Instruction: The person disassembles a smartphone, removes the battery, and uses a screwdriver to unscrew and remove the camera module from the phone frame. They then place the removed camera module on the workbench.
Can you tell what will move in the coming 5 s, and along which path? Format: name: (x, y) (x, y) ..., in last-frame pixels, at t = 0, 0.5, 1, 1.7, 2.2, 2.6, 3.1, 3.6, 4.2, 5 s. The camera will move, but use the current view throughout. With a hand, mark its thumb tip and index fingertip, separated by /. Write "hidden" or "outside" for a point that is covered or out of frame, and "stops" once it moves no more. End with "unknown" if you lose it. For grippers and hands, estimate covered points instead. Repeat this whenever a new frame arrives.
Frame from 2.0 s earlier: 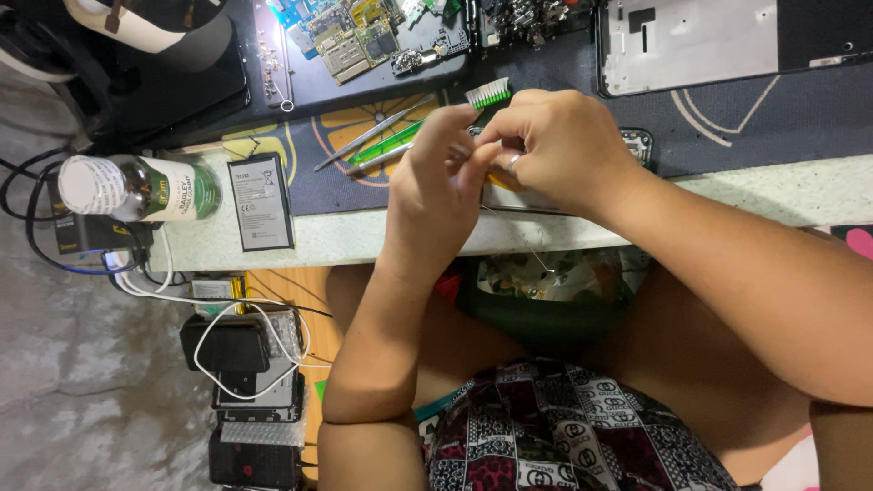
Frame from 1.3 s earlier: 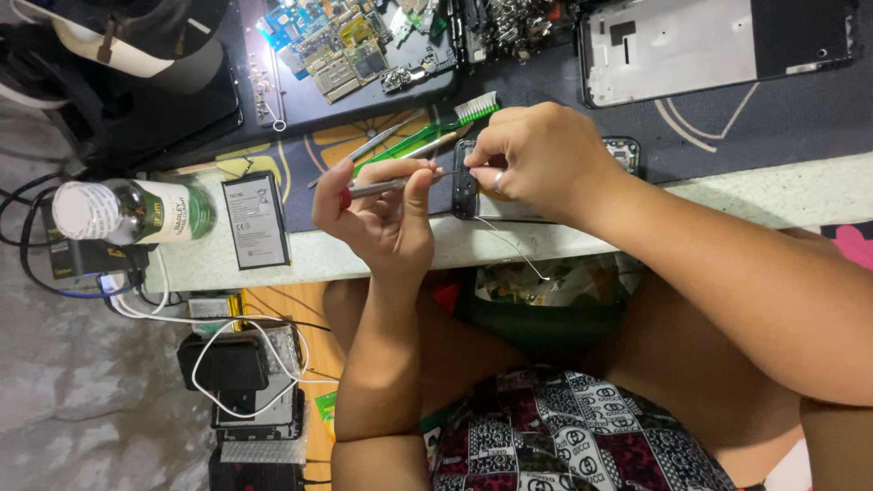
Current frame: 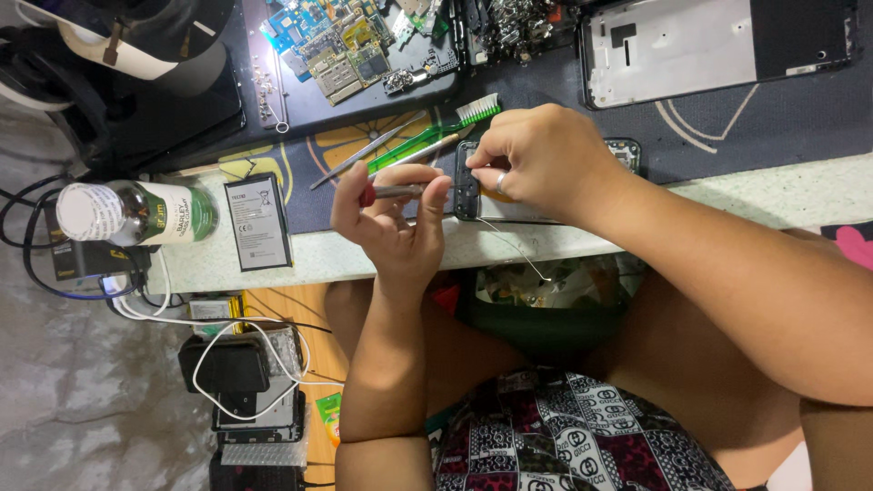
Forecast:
silver screwdriver with red cap: (406, 190) (418, 191) (396, 189) (410, 200) (415, 200) (424, 193) (441, 192) (434, 180) stops
left hand: (445, 184)/(364, 167) (456, 187)/(383, 168) (430, 183)/(341, 170) (440, 195)/(378, 182) (449, 195)/(388, 182) (453, 184)/(413, 173) (454, 191)/(423, 166) (458, 188)/(413, 153) (448, 185)/(414, 156) (451, 187)/(412, 164)
right hand: (475, 175)/(483, 164) (477, 176)/(483, 165) (491, 170)/(480, 162) (487, 167)/(477, 158) (486, 166)/(477, 159) (487, 167)/(477, 159) (485, 172)/(479, 160) (481, 176)/(475, 156) (480, 168)/(476, 156) (484, 187)/(453, 159)

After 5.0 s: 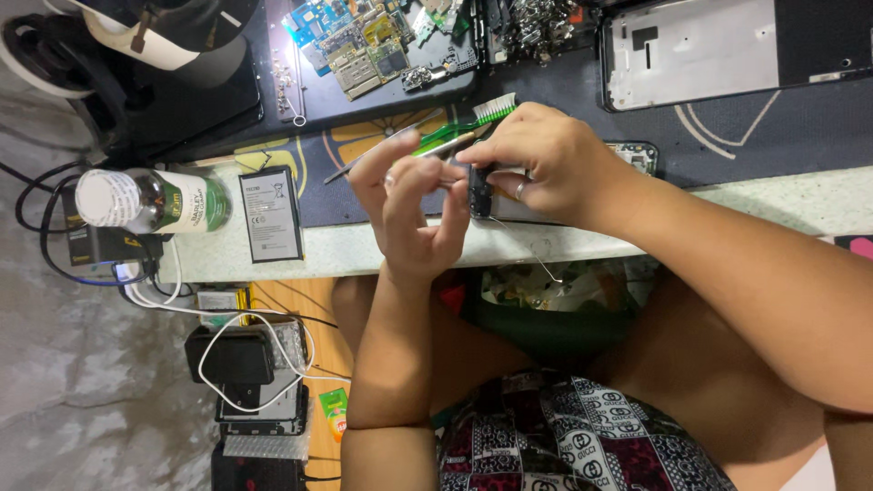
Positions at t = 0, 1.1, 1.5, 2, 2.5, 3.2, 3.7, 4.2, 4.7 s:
silver screwdriver with red cap: (442, 180) (427, 187) (424, 195) (431, 191) (441, 190) (463, 174) stops
left hand: (463, 187)/(426, 162) (448, 187)/(393, 169) (445, 192)/(383, 175) (454, 192)/(397, 174) (463, 189)/(416, 172) (490, 183)/(456, 151) (490, 187)/(454, 152) (482, 177)/(452, 143) (481, 182)/(458, 152)
right hand: (495, 188)/(466, 159) (484, 195)/(470, 172) (486, 193)/(470, 172) (519, 166)/(479, 148) (510, 170)/(484, 149) (494, 195)/(486, 168) (502, 193)/(483, 167) (502, 183)/(481, 165) (497, 182)/(481, 165)

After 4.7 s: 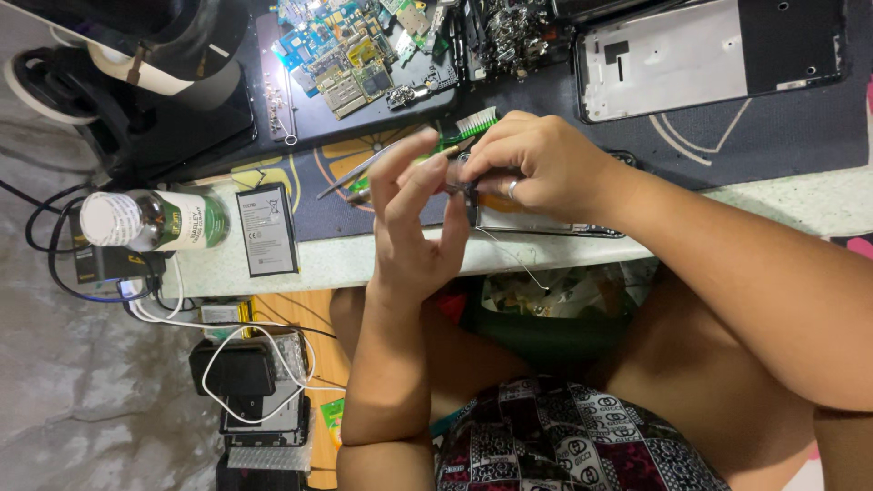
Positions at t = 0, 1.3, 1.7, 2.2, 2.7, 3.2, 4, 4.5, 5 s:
silver screwdriver with red cap: (450, 187) (421, 192) (411, 204) (422, 209) (457, 207) (453, 204) (447, 200) stops
left hand: (464, 192)/(435, 166) (449, 196)/(385, 172) (436, 202)/(367, 189) (448, 210)/(387, 193) (471, 201)/(458, 190) (477, 202)/(457, 176) (474, 199)/(430, 170) (469, 198)/(423, 168) (473, 205)/(426, 172)
right hand: (483, 192)/(466, 176) (492, 183)/(468, 171) (508, 176)/(468, 172) (512, 174)/(467, 174) (493, 205)/(472, 192) (483, 214)/(476, 200) (485, 207)/(471, 199) (489, 199)/(470, 195) (489, 198)/(465, 191)

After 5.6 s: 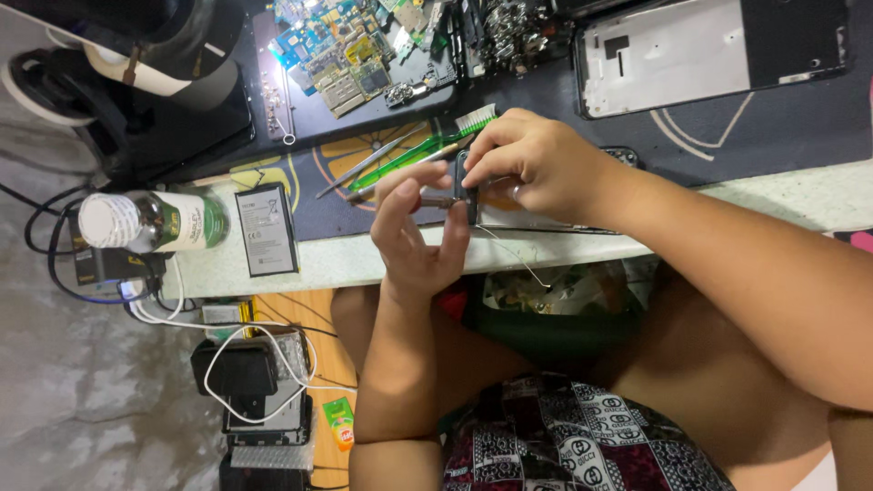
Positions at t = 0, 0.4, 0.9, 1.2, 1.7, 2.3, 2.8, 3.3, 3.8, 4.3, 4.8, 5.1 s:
silver screwdriver with red cap: (436, 202) (430, 204) (406, 218) (408, 218) (427, 203) (432, 178) (435, 181) (423, 178) (432, 183) (428, 185) (427, 187) (417, 189)
opened smartphone with orange flex cable: (547, 188) (544, 191) (543, 190) (540, 189) (546, 193) (547, 200) (544, 209) (547, 210) stops
left hand: (464, 198)/(403, 186) (458, 200)/(390, 181) (435, 209)/(366, 209) (433, 207)/(373, 209) (451, 195)/(419, 180) (459, 180)/(415, 159) (438, 186)/(409, 164) (448, 186)/(398, 157) (453, 184)/(412, 160) (458, 178)/(405, 163) (450, 179)/(401, 162) (449, 183)/(388, 164)
right hand: (487, 196)/(470, 187) (484, 197)/(469, 187) (484, 195)/(468, 183) (484, 225)/(464, 186) (489, 233)/(473, 176) (483, 229)/(483, 163) (476, 193)/(458, 176) (477, 202)/(462, 183) (481, 200)/(468, 185) (484, 203)/(471, 184) (489, 198)/(460, 187) (484, 204)/(468, 178)

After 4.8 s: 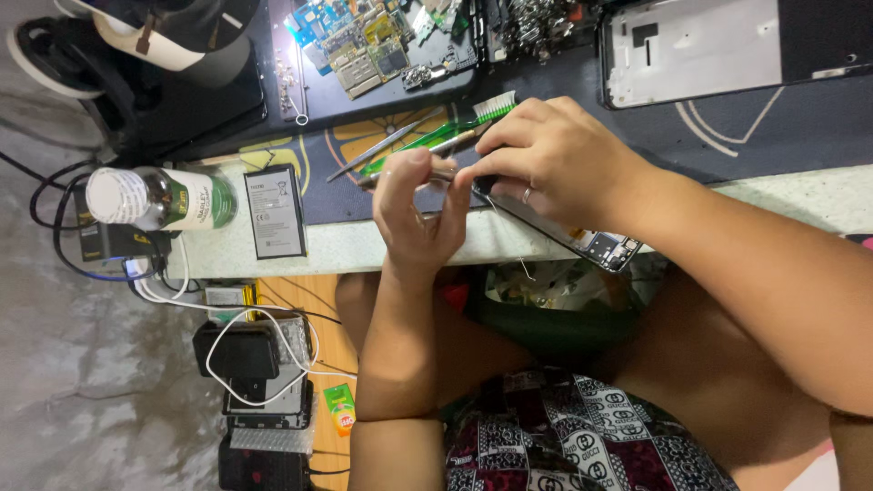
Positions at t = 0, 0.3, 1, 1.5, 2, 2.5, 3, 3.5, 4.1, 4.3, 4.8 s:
silver screwdriver with red cap: (441, 177) (431, 179) (427, 188) (445, 190) (446, 185) (452, 189) (454, 190) (452, 186) (449, 186) (447, 180) (427, 179)
left hand: (463, 170)/(416, 151) (462, 175)/(403, 153) (454, 190)/(390, 170) (467, 188)/(420, 169) (472, 192)/(416, 165) (462, 191)/(424, 173) (474, 192)/(436, 174) (470, 187)/(422, 164) (475, 188)/(427, 159) (469, 183)/(423, 162) (455, 178)/(385, 165)
right hand: (501, 191)/(472, 179) (496, 197)/(480, 170) (499, 195)/(482, 164) stops

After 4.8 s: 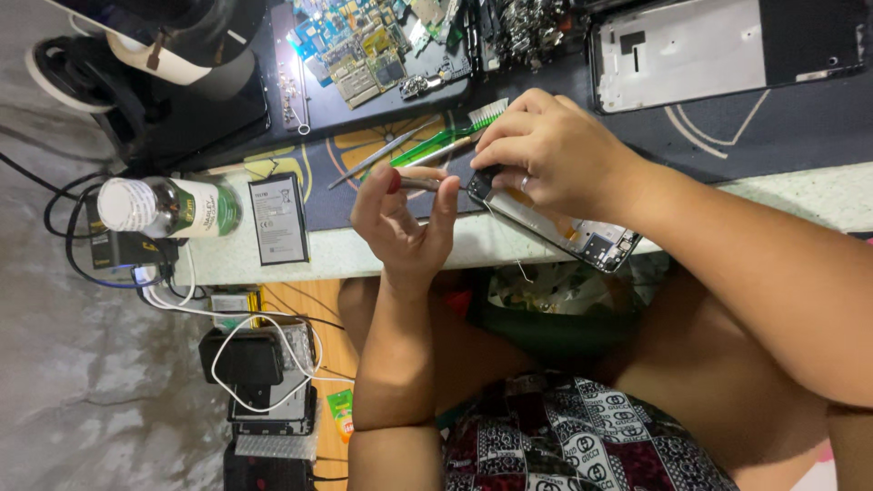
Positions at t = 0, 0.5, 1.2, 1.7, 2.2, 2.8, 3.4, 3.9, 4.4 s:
silver screwdriver with red cap: (424, 184) (417, 185) (419, 180) (422, 177) (423, 179) (427, 179) (420, 185) (408, 180) (364, 181)
left hand: (452, 183)/(382, 170) (448, 184)/(369, 179) (447, 178)/(384, 166) (448, 177)/(386, 164) (451, 176)/(389, 165) (455, 177)/(393, 166) (448, 183)/(380, 172) (436, 177)/(364, 181) (392, 171)/(305, 186)
right hand: (499, 190)/(480, 166) (487, 189)/(484, 177) (490, 180)/(487, 168) (491, 180)/(486, 167) (491, 180)/(489, 168) (494, 180)/(489, 168) (495, 180)/(489, 166) (493, 177)/(490, 164) (468, 132)/(472, 124)

